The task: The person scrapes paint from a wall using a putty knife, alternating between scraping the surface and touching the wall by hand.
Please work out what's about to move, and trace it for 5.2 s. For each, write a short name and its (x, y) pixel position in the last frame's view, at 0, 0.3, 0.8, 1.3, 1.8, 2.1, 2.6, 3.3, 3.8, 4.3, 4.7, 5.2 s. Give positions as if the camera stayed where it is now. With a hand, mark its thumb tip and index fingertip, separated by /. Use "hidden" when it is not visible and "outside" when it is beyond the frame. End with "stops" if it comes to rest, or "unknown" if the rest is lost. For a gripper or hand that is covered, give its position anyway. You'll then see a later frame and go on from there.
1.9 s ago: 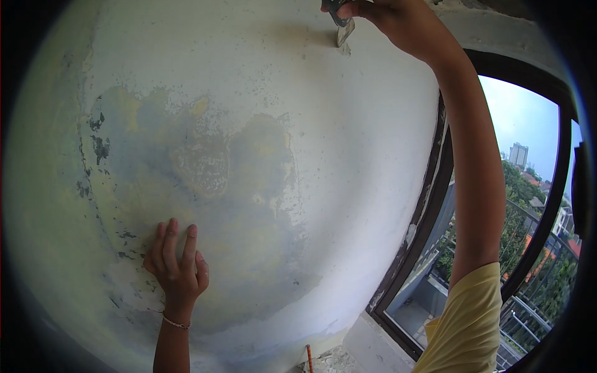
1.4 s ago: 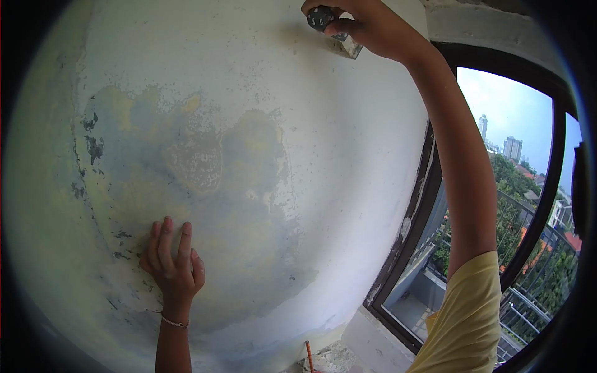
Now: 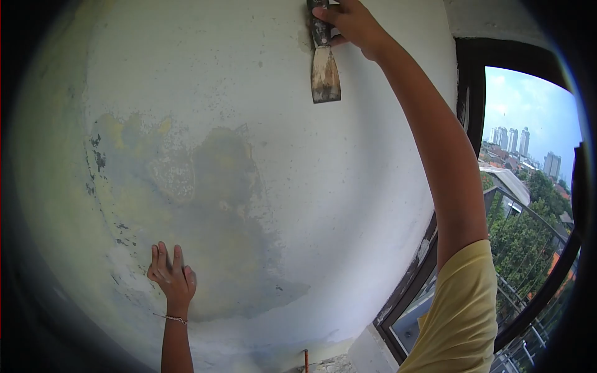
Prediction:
putty knife with dark handle: (323, 48) (360, 7) (324, 25) (333, 15) (331, 40) (338, 56) (192, 295) (152, 239) (171, 207) (169, 279) (166, 237) (167, 229)
left hand: (183, 266)/(175, 246) (186, 279)/(177, 261) (181, 281)/(177, 263) (181, 281)/(177, 264) (182, 282)/(177, 265) (183, 282)/(178, 264) (173, 245)/(159, 218) (161, 265)/(137, 249) stops
right hand: (315, 11)/(312, 3) outside outside outside outside (343, 7)/outside (171, 346)/(175, 346) (140, 291)/(137, 288) (155, 268)/(154, 264) (167, 325)/(156, 325) (156, 291)/(146, 292) (157, 277)/(154, 276)

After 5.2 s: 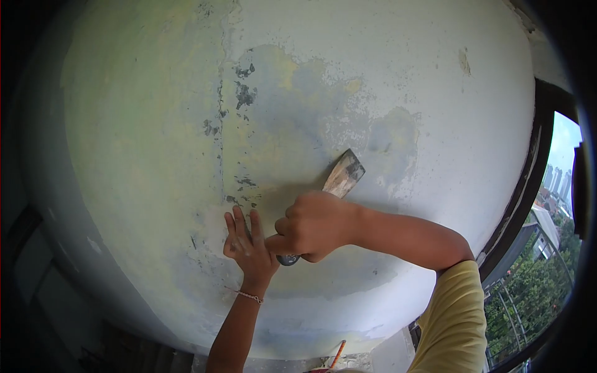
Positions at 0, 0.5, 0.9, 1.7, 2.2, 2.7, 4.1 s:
putty knife with dark handle: (327, 194) (324, 240) (309, 220) (344, 208) (349, 285) outside outside
left hand: (270, 234)/(251, 210) (269, 235)/(251, 210) (270, 232)/(250, 207) (269, 233)/(249, 208) (270, 237)/(250, 211) (311, 318)/(321, 304) outside
right hand: (296, 248)/(297, 246) (295, 299)/(300, 294) (281, 279)/(283, 275) (310, 266)/(312, 265) (321, 335)/(322, 333) outside outside

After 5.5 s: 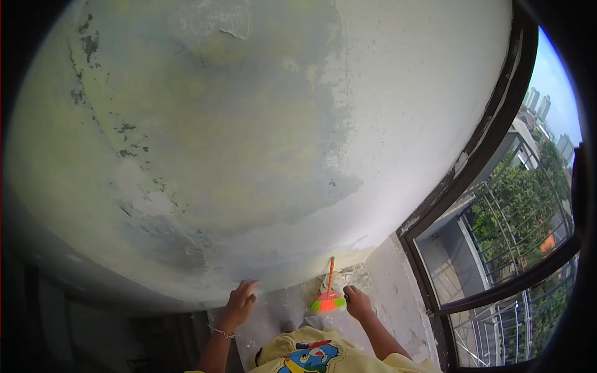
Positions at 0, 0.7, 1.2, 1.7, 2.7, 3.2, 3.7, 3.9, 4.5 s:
putty knife with dark handle: (347, 297) (275, 200) (218, 85) (201, 122) (208, 108) (191, 94) (151, 126) (169, 97) (154, 99)
left hand: (257, 293)/(260, 283) (153, 73)/(147, 27) (157, 76)/(151, 28) unknown
right hand: (345, 295)/(346, 293) (231, 315)/(268, 295) (166, 181)/(187, 163) (163, 214)/(191, 197) (162, 178)/(192, 169) (141, 151)/(157, 147) (103, 188)/(125, 188) (109, 138)/(125, 140) (87, 117)/(109, 120)

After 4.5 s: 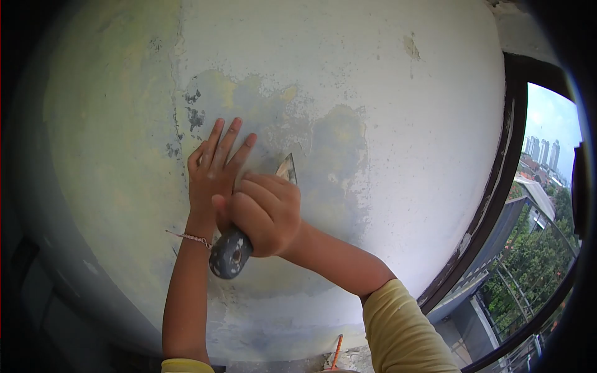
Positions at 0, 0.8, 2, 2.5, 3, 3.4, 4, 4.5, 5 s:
putty knife with dark handle: (271, 194) (274, 179) (302, 189) (284, 211) (287, 226) (283, 233) (276, 231) (286, 189) (280, 191)
right hand: (217, 185)/(238, 195) (224, 178)/(246, 194) (255, 194)/(275, 207) (234, 236)/(264, 242) (244, 253)/(264, 256) (240, 265)/(266, 265) (231, 273)/(263, 264) (232, 223)/(259, 217) (228, 220)/(253, 215)

